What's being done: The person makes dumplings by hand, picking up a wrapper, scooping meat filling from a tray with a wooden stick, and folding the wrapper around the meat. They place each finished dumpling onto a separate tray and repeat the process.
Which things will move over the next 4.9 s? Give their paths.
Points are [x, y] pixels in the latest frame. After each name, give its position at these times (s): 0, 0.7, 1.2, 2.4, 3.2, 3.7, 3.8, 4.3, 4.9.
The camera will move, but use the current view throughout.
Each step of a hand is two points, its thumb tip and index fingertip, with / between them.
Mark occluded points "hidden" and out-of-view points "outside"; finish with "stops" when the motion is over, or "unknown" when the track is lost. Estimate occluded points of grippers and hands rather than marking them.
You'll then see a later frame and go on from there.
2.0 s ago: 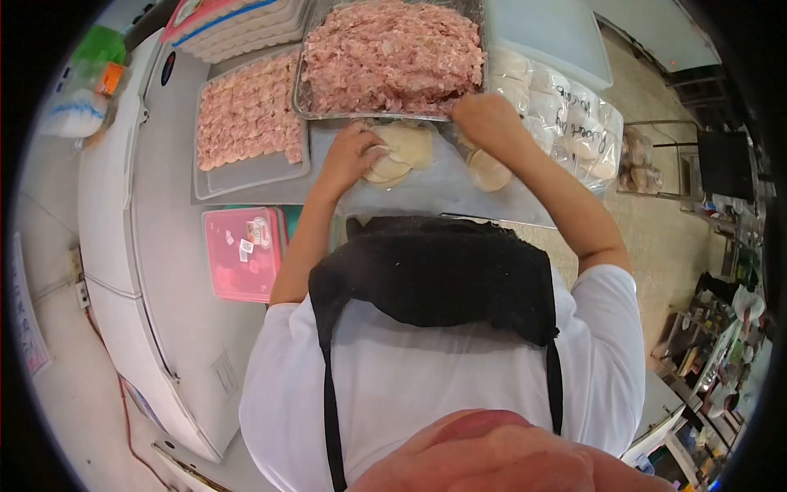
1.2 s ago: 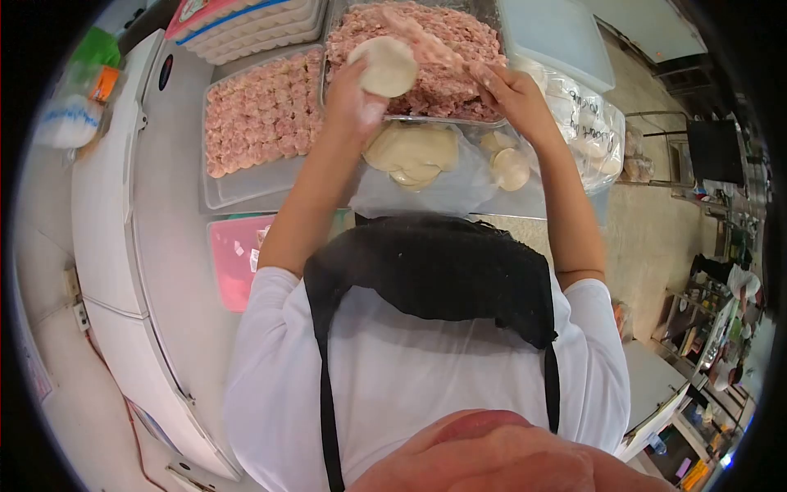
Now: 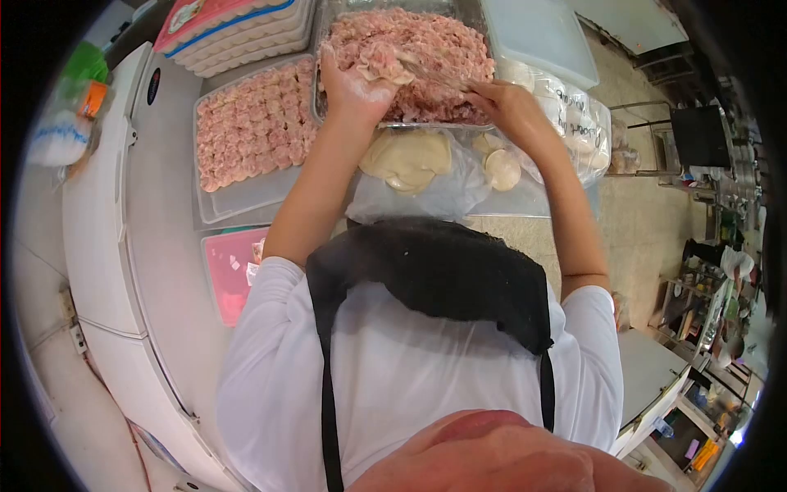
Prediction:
wooden stick: [440, 76] [467, 37] [500, 83] [477, 60] [457, 58] [461, 61] [472, 59] [460, 78] [445, 103]
round dumpling wrapper: [382, 66] [412, 60] [449, 75] [419, 61] [392, 60] hidden hidden hidden hidden
round dumpling wrapper: hidden hidden hidden hidden hidden [405, 161] [397, 157] [379, 140] [406, 149]
left hand: [327, 42]/[374, 35] [414, 45]/[394, 15] [480, 86]/[479, 59] [448, 79]/[437, 29] [405, 74]/[400, 57] [395, 154]/[392, 142] [393, 159]/[392, 149] [369, 129]/[369, 122] [396, 162]/[411, 146]
right hand: [473, 98]/[473, 88] [509, 74]/[494, 72] [545, 107]/[533, 94] [531, 90]/[520, 82] [486, 75]/[482, 73] [482, 66]/[472, 62] [502, 64]/[493, 57] [481, 123]/[484, 124] [465, 105]/[477, 106]

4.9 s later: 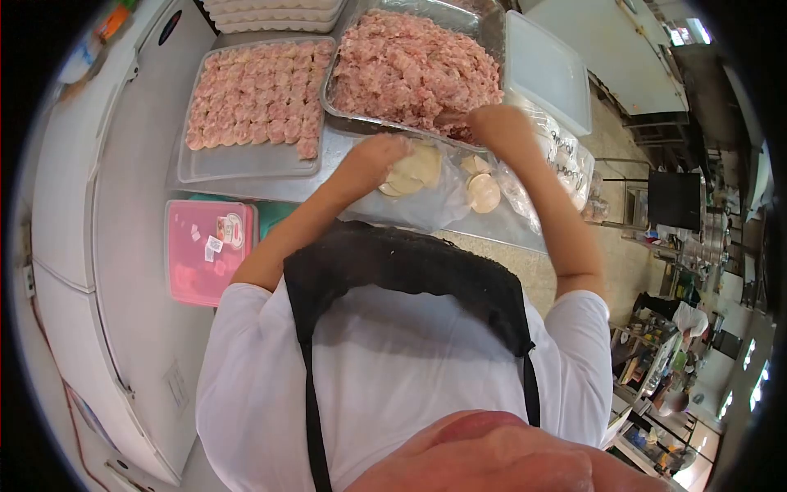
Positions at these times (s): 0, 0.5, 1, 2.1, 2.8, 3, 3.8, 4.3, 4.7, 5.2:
wooden stick: [453, 118] [420, 97] [418, 79] [498, 77] [498, 104] [477, 120] [495, 115] [506, 116] [495, 118] [413, 145]
round dumpling wrapper: [403, 153] [376, 148] [355, 119] [442, 70] [449, 102] [446, 110] [460, 106] [466, 104] [439, 103] [331, 147]
left hand: [391, 162]/[409, 150] [367, 129]/[374, 128] [342, 107]/[354, 100] [445, 62]/[441, 47] [469, 124]/[462, 94] [466, 134]/[461, 106] [477, 129]/[470, 91] [488, 130]/[477, 95] [459, 124]/[446, 84] [357, 173]/[342, 133]
right hand: [471, 125]/[481, 128] [425, 100]/[435, 105] [439, 98]/[437, 100] [532, 110]/[522, 109] [535, 129]/[525, 119] [511, 137]/[503, 125] [533, 139]/[525, 128] [546, 147]/[534, 132] [534, 142]/[529, 124] [464, 173]/[460, 157]

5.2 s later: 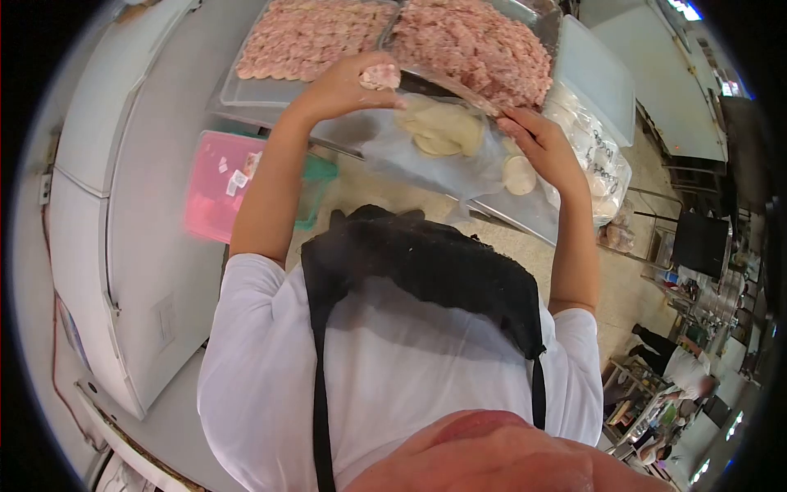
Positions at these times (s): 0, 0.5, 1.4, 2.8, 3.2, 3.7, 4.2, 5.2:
wooden stick: [460, 91] [486, 160] [528, 90] [532, 90] [524, 86] [523, 101] [541, 106] [517, 92]
round dumpling wrapper: [380, 76] [289, 83] hidden hidden hidden hidden hidden hidden
round dumpling wrapper: hidden hidden hidden [453, 108] [447, 102] [446, 96] [467, 106] [485, 68]
left hand: [401, 102]/[393, 69] [274, 81]/[288, 75] [497, 75]/[515, 43] [452, 100]/[460, 88] [438, 106]/[439, 99] [447, 88]/[443, 79] [463, 103]/[464, 97] [453, 32]/[481, 35]
right hand: [505, 125]/[503, 113] [486, 197]/[477, 186] [553, 120]/[557, 127] [569, 104]/[567, 107] [554, 103]/[559, 107] [539, 109]/[545, 113] [563, 113]/[566, 115] [534, 114]/[534, 108]

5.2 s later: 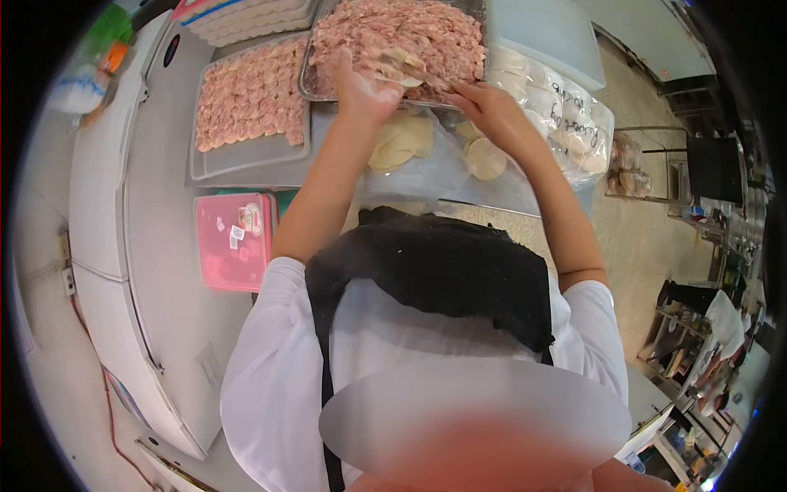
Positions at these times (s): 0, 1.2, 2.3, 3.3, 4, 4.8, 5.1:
wooden stick: [433, 81] [443, 88] [476, 77] [399, 105] [402, 182] [288, 142] [313, 120]
round dumpling wrapper: [393, 70] [401, 83] [417, 77] [280, 133] [263, 140] hidden hidden
left hand: [348, 49]/[380, 37] [425, 102]/[428, 64] [445, 101]/[424, 63] [306, 147]/[294, 125] [267, 143]/[254, 104] [296, 145]/[287, 114] [289, 147]/[283, 116]
right hand: [457, 98]/[459, 89] [493, 110]/[487, 96] [529, 96]/[523, 79] [447, 140]/[441, 124] [426, 222]/[427, 203] [309, 129]/[313, 125] [351, 110]/[355, 105]

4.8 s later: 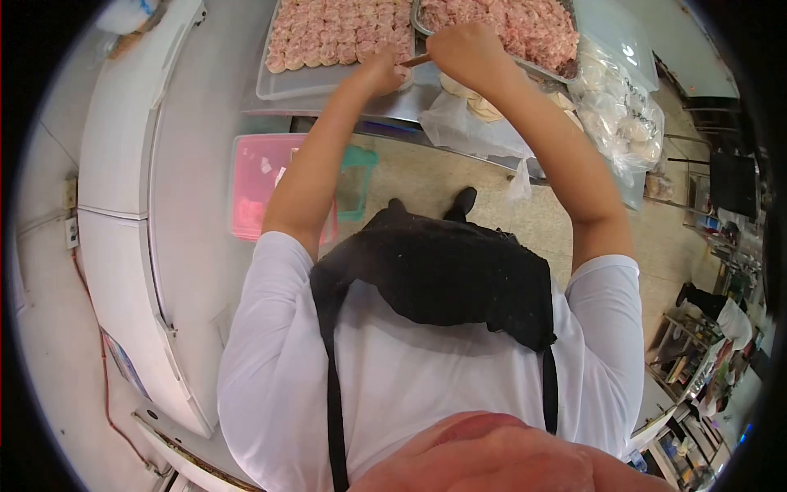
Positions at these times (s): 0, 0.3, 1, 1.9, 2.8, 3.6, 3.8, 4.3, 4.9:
wooden stick: [416, 60] [461, 42] [552, 136] [558, 133] [557, 132] [559, 136] [561, 136] [559, 139] [566, 155]
left hand: [401, 75]/[393, 44] [394, 74]/[390, 44] [371, 68]/[371, 37] [379, 51]/[380, 22] [368, 70]/[373, 41] [307, 69]/[309, 37] [309, 74]/[314, 39] [340, 72]/[344, 40] [357, 72]/[363, 43]
right hand: [445, 53]/[449, 51] [506, 44]/[507, 43] [578, 162]/[581, 158] [584, 164]/[586, 161] [584, 163]/[585, 161] [583, 168]/[585, 166] [585, 169]/[588, 166] [583, 174]/[586, 172] [585, 191]/[586, 188]

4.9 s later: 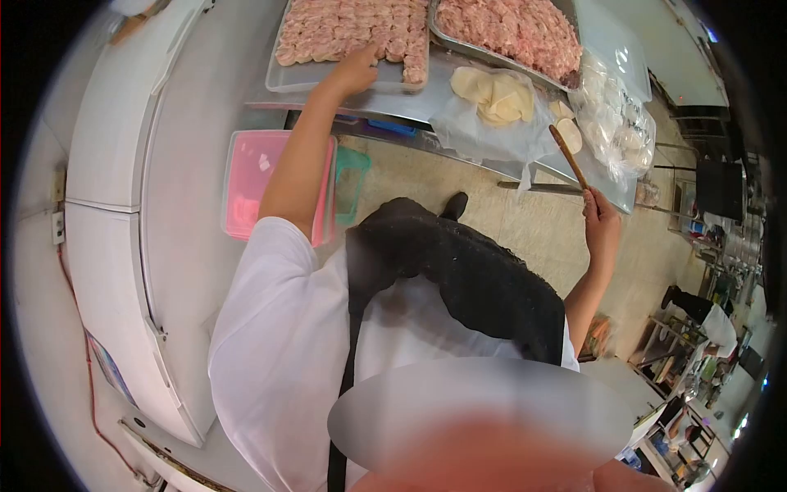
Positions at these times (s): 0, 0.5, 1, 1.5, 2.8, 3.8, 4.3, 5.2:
wooden stick: [571, 160] [586, 151] [589, 112] [508, 87] [529, 85] [555, 65] [566, 70] [585, 79]
round dumpling wrapper: hidden hidden hidden hidden [507, 86] [506, 62] [500, 72] [507, 64]
left hand: [371, 70]/[378, 42] [387, 69]/[398, 38] [479, 71]/[483, 59] [487, 83]/[483, 76] [508, 103]/[509, 93] [503, 51]/[503, 49] [494, 52]/[501, 55] [512, 57]/[510, 52]
right hand: [588, 194]/[588, 192] [600, 185]/[599, 184] [609, 139]/[608, 136] [529, 110]/[527, 100] [536, 109]/[541, 111] [565, 72]/[570, 75] [550, 72]/[555, 76] [593, 79]/[602, 84]

